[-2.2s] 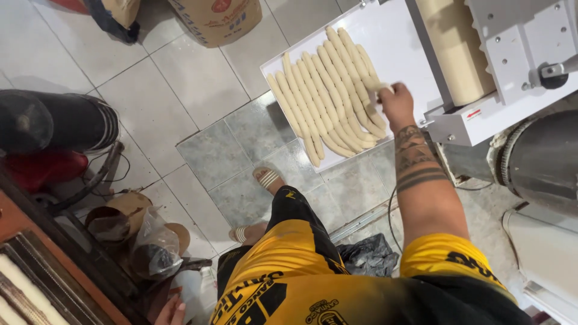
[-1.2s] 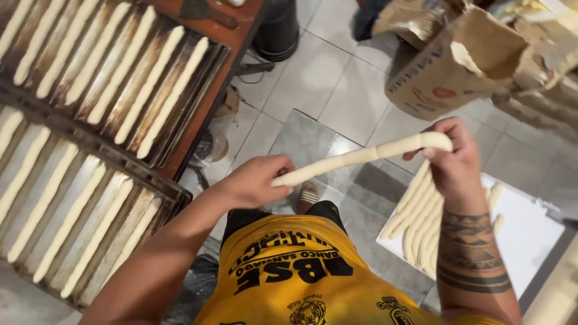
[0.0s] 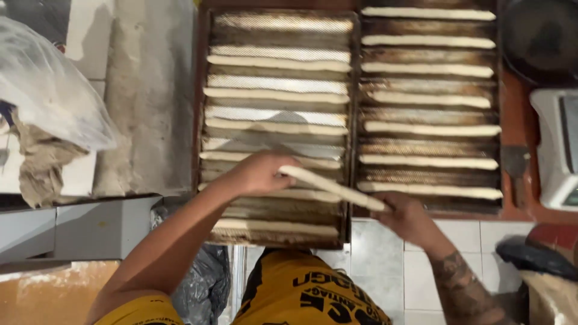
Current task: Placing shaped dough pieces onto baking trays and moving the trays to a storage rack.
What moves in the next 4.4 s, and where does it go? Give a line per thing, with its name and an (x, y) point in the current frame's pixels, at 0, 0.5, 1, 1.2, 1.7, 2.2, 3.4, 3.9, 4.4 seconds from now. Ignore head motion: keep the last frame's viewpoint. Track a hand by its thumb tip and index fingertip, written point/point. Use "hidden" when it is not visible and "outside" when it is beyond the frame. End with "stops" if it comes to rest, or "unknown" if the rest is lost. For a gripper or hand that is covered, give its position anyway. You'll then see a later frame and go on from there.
long dough strip: (332, 187) (283, 36) (282, 33) (288, 34) (282, 31) stops
left hand: (293, 181)/(301, 170) (241, 31)/(245, 23) (230, 34)/(238, 27) (229, 36)/(235, 24) (235, 31)/(233, 19) (277, 23)/(270, 11) unknown
right hand: (373, 218)/(372, 200) (316, 40)/(321, 29) (320, 30)/(321, 24) (331, 32)/(331, 21) (323, 39)/(326, 25) (311, 43)/(327, 25) (381, 218)/(383, 221) outside outside

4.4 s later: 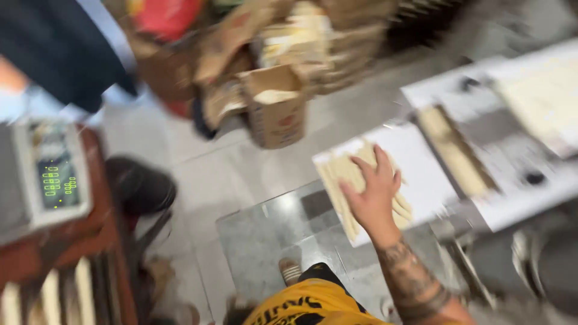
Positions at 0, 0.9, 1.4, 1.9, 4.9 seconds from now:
dark perforated baguette tray: (50, 296) (50, 296) (50, 296) outside (326, 39)
left hand: (223, 321)/(215, 308) outside outside outside (240, 55)/(227, 73)
right hand: (343, 185)/(346, 163) (185, 165)/(198, 143) (105, 237)/(102, 232) (59, 277)/(67, 265) (340, 126)/(331, 130)

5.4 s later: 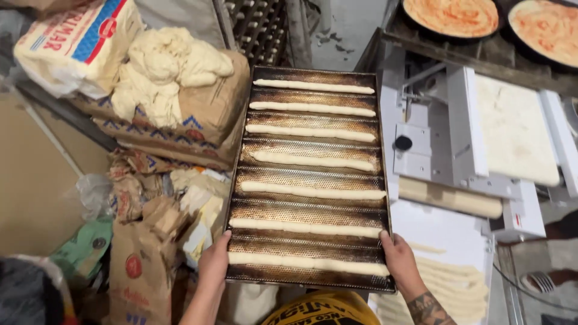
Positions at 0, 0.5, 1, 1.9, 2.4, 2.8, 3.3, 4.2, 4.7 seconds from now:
dark perforated baguette tray: (312, 172) (312, 91) (298, 25) outside outside outside outside hidden hidden
left hand: (228, 231)/(230, 247) (237, 139)/(242, 163) (211, 81)/(219, 79) outside/(242, 1) outside/(236, 4) (258, 20)/(268, 29) (258, 49)/(263, 57) (286, 105)/(292, 113) (351, 175)/(353, 182)
right hand: (382, 230)/(379, 236) (373, 146)/(371, 150) (364, 81)/(362, 91) outside outside outside outside (345, 169)/(342, 175) (360, 271)/(356, 273)

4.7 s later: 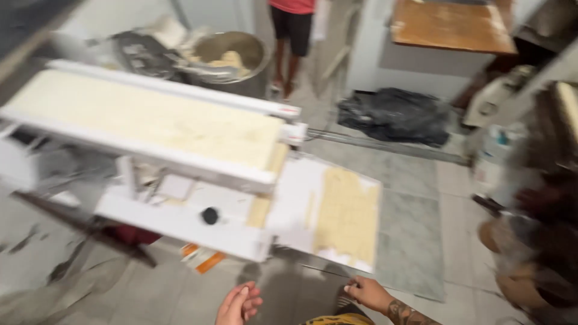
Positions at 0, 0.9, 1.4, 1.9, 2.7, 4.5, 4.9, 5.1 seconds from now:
left hand: (247, 290)/(254, 286) (503, 241)/(500, 249) outside outside outside outside outside outside

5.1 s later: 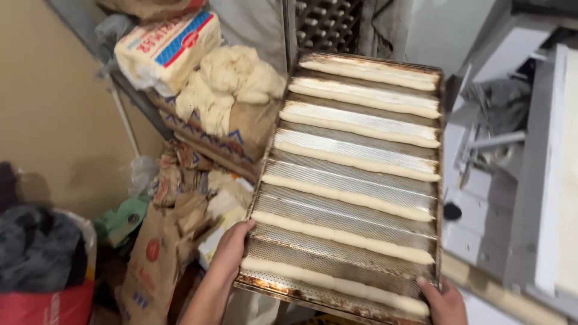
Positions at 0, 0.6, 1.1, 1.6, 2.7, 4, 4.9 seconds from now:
long dough strip: (368, 74) outside outside outside hidden hidden hidden
silver perforated baguette tray: (350, 176) (381, 72) outside outside outside hidden hidden
left hand: (250, 221)/(254, 219) (282, 105)/(287, 108) (287, 10)/(304, 3) outside (301, 80)/(303, 79) (418, 286)/(413, 290) outside
right hand: (422, 278)/(421, 275) (456, 162)/(458, 165) (456, 35)/(452, 45) outside outside outside outside

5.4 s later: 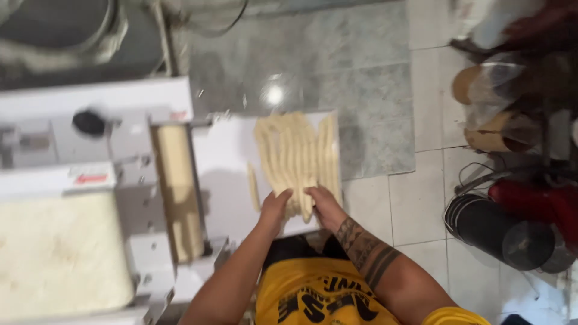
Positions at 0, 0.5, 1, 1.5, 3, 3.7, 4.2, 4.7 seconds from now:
bunch of dough strips: (291, 164) (414, 213) outside outside stops
left hand: (294, 186)/(289, 189) (425, 252)/(412, 230) outside outside outside outside outside outside
right hand: (303, 188)/(305, 185) (566, 273)/(509, 237) outside outside outside outside outside outside

